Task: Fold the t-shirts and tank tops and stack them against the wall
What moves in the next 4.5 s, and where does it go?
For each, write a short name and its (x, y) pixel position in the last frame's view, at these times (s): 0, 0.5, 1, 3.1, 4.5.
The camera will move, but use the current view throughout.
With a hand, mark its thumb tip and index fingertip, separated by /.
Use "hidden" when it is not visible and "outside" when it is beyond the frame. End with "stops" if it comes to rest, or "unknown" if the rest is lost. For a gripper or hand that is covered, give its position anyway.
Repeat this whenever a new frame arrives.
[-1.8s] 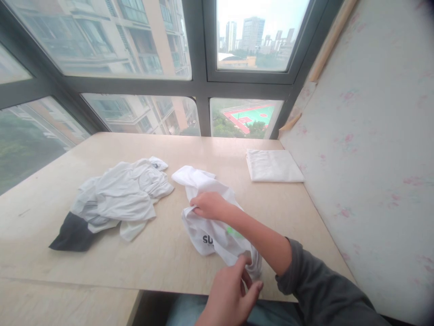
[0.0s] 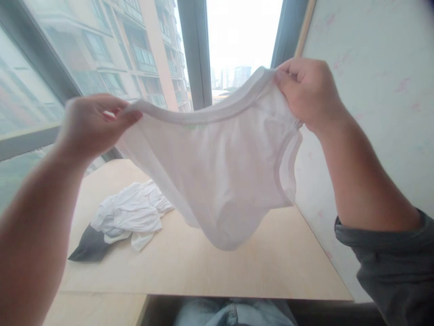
white tank top with black lettering: (217, 172) (232, 245) (229, 256) (218, 199) (222, 238)
left hand: (136, 122)/(131, 123) (201, 239)/(208, 238) (195, 255)/(198, 255) (130, 69)/(139, 93) (156, 258)/(155, 267)
right hand: (276, 75)/(270, 89) (215, 233)/(210, 230) (221, 196)/(207, 192) (258, 71)/(263, 80) (291, 245)/(291, 249)

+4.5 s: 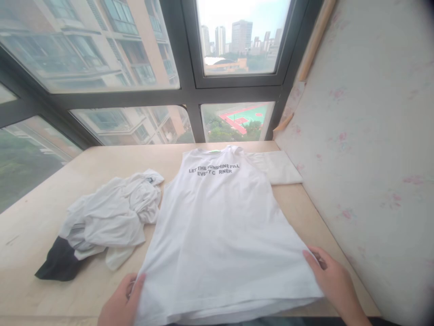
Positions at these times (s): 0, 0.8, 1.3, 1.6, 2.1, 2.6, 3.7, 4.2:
white tank top with black lettering: (222, 235) (224, 236) (223, 236) (222, 237) (220, 234) (220, 234) (223, 216) (220, 212)
right hand: (305, 253)/(303, 253) (319, 266)/(315, 259) (324, 267)/(323, 265) (331, 270)/(323, 257) (297, 239)/(295, 226) (258, 237)/(255, 222) (237, 148)/(237, 148) (238, 140)/(235, 139)

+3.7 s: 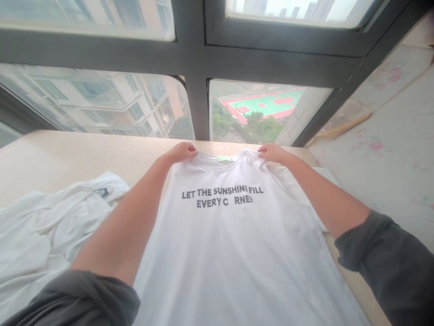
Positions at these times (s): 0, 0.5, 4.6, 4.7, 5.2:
white tank top with black lettering: (229, 254) (225, 246) (233, 300) (232, 302) (233, 308)
left hand: (197, 154)/(195, 155) (192, 145)/(190, 142) (129, 219)/(146, 217) (129, 218)/(143, 217) outside
right hand: (259, 157)/(258, 155) (260, 142)/(255, 141) outside outside outside

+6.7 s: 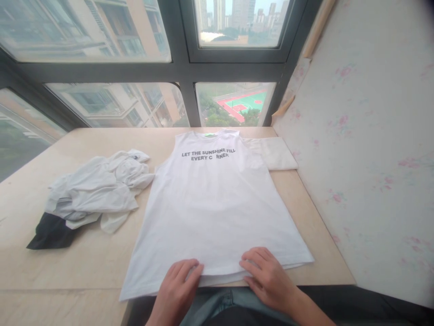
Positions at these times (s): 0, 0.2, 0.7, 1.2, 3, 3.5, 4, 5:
left hand: (192, 275)/(202, 269) (192, 280)/(202, 275) (197, 288)/(204, 283) (191, 285)/(202, 278) unknown
right hand: (249, 273)/(241, 267) (253, 267)/(244, 270) (250, 283)/(244, 275) (247, 284)/(244, 274) (275, 262)/(267, 266) (314, 254)/(299, 253) (304, 245)/(293, 241) (269, 225)/(265, 209)

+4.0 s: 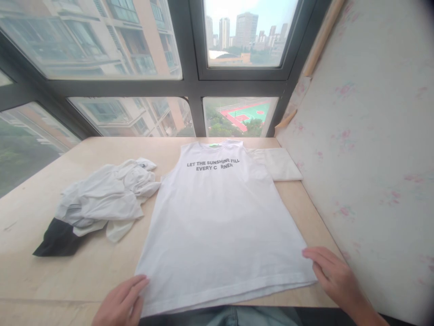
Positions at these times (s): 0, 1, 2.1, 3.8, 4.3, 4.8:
white tank top with black lettering: (218, 222) (217, 221) (217, 221) (219, 224) (218, 208) (218, 206)
left hand: (141, 293)/(150, 281) (178, 256)/(175, 236) (173, 206)/(172, 195) unknown
right hand: (313, 261)/(301, 255) (275, 238)/(271, 220) (274, 236)/(272, 219) (253, 282)/(247, 281) (240, 144)/(238, 142) (236, 143)/(236, 145)

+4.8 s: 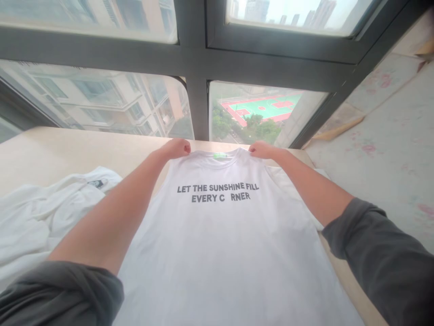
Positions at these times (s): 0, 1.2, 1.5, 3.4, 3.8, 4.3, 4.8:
white tank top with black lettering: (222, 254) outside outside outside (226, 275) (228, 260) (228, 261)
left hand: (188, 155)/(189, 153) (168, 177)/(154, 174) (109, 178)/(130, 192) (89, 31)/(74, 29) (178, 159)/(176, 165) (194, 162)/(187, 166) (192, 164)/(189, 164)
right hand: (252, 155)/(251, 158) (310, 187)/(333, 176) outside/(402, 181) (373, 28)/(354, 40) (256, 146)/(255, 149) (242, 156)/(241, 158) (238, 157)/(239, 158)

